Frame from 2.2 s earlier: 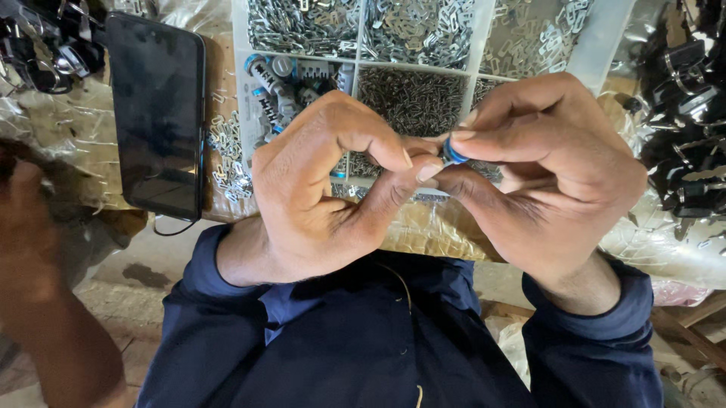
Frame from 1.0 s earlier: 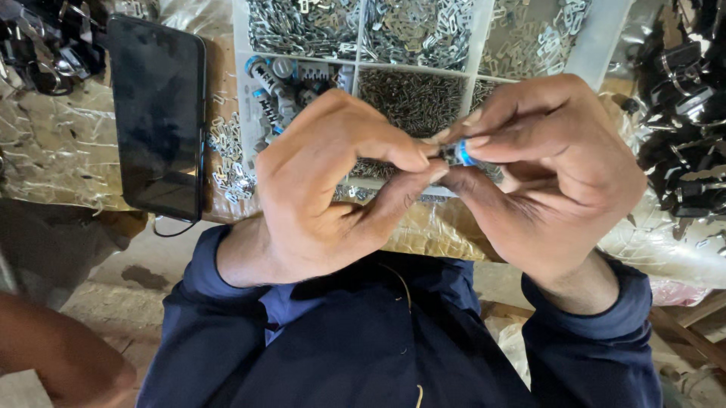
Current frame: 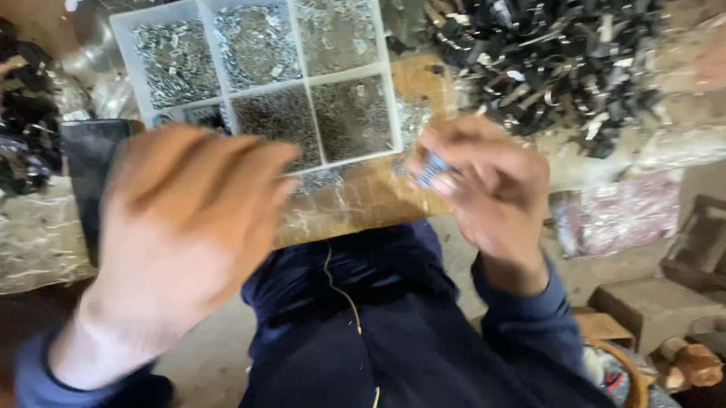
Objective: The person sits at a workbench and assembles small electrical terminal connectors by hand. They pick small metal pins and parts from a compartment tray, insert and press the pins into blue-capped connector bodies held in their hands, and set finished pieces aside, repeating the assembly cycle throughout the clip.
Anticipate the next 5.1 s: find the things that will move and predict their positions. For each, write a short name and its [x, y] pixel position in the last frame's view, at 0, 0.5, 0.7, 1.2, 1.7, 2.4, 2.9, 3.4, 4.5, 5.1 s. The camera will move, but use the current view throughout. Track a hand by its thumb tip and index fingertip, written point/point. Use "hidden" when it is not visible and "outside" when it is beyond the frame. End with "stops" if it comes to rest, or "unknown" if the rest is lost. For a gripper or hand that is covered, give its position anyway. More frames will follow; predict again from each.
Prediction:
blue-capped grey slotted cylinder: [430, 170] [446, 268] [437, 241] [400, 233] [403, 257] [502, 246] [483, 186] [437, 248] [348, 257] [301, 313]
pair of black-headed keys on a ring: hidden hidden hidden hidden hidden [435, 261] [436, 178] stops
left hand: [280, 195]/[272, 168] [591, 15]/[581, 10] outside [432, 42]/[421, 38] [463, 76]/[477, 88] [403, 268]/[428, 235] [377, 226]/[381, 206] [311, 247]/[316, 235] [331, 265]/[318, 252] [283, 310]/[271, 290]
right hand: [442, 189]/[452, 165] [444, 277]/[454, 261] [440, 251]/[450, 234] [399, 242]/[406, 223] [400, 267]/[409, 250] [508, 256]/[520, 237] [483, 194]/[494, 180] [447, 256]/[450, 243] [359, 281]/[361, 247] [323, 329]/[301, 302]

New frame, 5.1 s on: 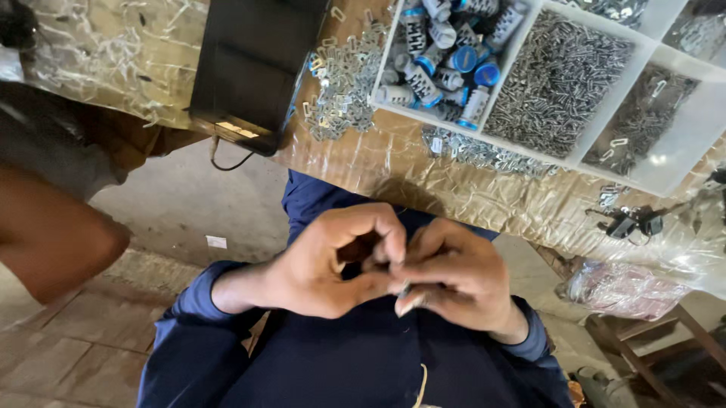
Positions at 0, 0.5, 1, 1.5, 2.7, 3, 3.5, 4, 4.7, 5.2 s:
blue-capped grey slotted cylinder: [405, 289] [443, 262] [493, 268] [454, 296] [469, 257] [474, 255] [471, 251] [433, 252] [478, 255] [485, 263]
left hand: [398, 283]/[401, 259] [363, 207]/[374, 200] [465, 268]/[481, 267] [461, 313]/[483, 271] [405, 241]/[400, 236] [448, 270]/[474, 270] [442, 274]/[466, 261] [371, 197]/[354, 149] [466, 257]/[483, 254] [480, 262]/[494, 264]
right hand: [401, 304]/[399, 272] [436, 278]/[447, 245] [479, 284]/[505, 254] [452, 318]/[457, 295] [460, 274]/[485, 239] [459, 276]/[492, 239] [459, 268]/[478, 234] [429, 272]/[441, 235] [462, 277]/[492, 239] [468, 283]/[487, 249]

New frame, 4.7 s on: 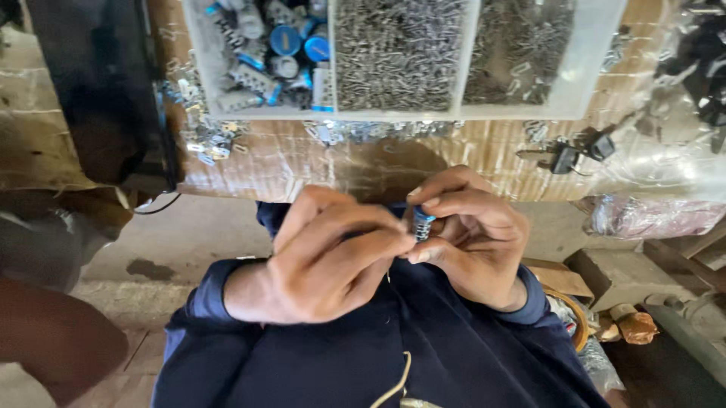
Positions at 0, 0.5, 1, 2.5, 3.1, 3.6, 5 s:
blue-capped grey slotted cylinder: [422, 224] [423, 232] [439, 251] [419, 227] [390, 225] [402, 224] [497, 211]
pair of black-headed keys on a ring: [581, 154] [581, 154] [581, 154] [581, 154] [581, 154] [581, 154] [297, 200]
left hand: [397, 232]/[400, 228] [416, 233]/[416, 234] [435, 247]/[442, 201] [407, 241]/[412, 241] [282, 193]/[256, 157] [387, 240]/[383, 238] [363, 215]/[348, 197]
right hand: [414, 251]/[430, 204] [419, 256]/[427, 216] [430, 279]/[442, 238] [420, 252]/[430, 215] [392, 250]/[390, 208] [406, 248]/[409, 205] [496, 211]/[497, 196]

